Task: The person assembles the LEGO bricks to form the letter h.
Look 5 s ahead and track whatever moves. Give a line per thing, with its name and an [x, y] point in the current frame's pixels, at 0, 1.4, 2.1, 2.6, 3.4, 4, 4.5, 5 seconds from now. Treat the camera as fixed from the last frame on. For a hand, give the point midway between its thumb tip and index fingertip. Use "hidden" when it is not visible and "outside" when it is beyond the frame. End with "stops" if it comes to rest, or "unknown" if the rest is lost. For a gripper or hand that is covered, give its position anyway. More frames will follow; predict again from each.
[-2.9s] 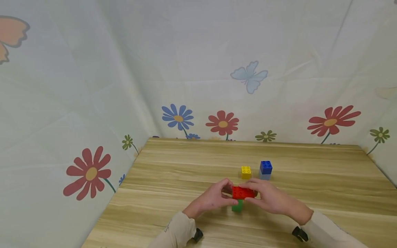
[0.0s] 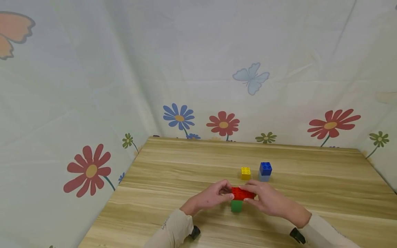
dark and light blue brick stack: [265, 172] [265, 172] [265, 172] [266, 172] [268, 174] [271, 187] [268, 201] [263, 206]
left hand: [229, 191] [229, 190] [234, 192] [238, 192] [238, 192] [238, 193] [238, 195] [242, 195]
right hand: [236, 193] [244, 186] [261, 169] [261, 165] [262, 169] [264, 183] [260, 196] [255, 201]

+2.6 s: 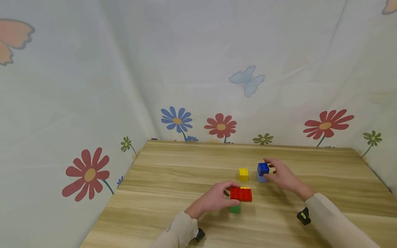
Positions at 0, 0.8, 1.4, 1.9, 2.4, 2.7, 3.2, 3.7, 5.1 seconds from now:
dark and light blue brick stack: [263, 172] [265, 174] [268, 187] [266, 200] [261, 206] [258, 205] [257, 206] stops
left hand: [236, 193] [236, 193] [236, 194] [236, 195] [240, 196] [241, 196] [243, 196] [244, 196] [246, 196]
right hand: [258, 165] [260, 170] [261, 183] [258, 196] [253, 201] [251, 202] [249, 202] stops

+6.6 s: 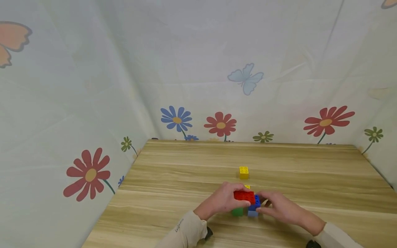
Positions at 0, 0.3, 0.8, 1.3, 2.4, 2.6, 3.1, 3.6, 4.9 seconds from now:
left hand: [246, 196] [246, 196] [239, 196] [235, 198] [233, 199] [232, 199] [232, 199] [233, 198] [235, 194]
right hand: [248, 202] [248, 202] [247, 203] [249, 197] [240, 188] [240, 187] [239, 186] [242, 183] [244, 178]

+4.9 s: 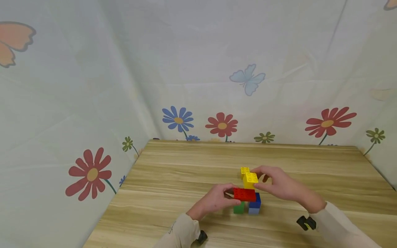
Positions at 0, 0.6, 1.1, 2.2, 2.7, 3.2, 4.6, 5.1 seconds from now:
square yellow brick: [251, 180] [245, 188] [244, 189] [239, 189] stops
right hand: [246, 179] [240, 186] [238, 188] [233, 189] stops

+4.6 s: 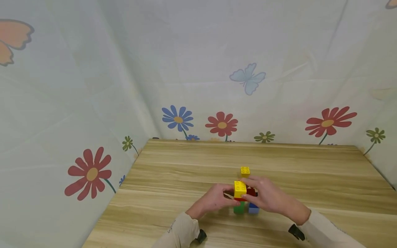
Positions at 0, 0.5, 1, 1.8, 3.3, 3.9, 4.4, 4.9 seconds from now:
right hand: [234, 188] [235, 189] [234, 190] [242, 185] [241, 169] stops

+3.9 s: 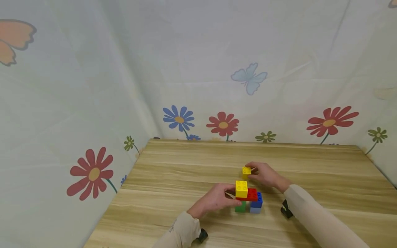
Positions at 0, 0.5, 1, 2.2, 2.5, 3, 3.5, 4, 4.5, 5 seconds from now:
square yellow brick: [246, 173] [247, 173] [250, 171] [247, 177] [245, 180] stops
right hand: [241, 171] [242, 172] [244, 170] [241, 174] [239, 176] [237, 179] [238, 181] stops

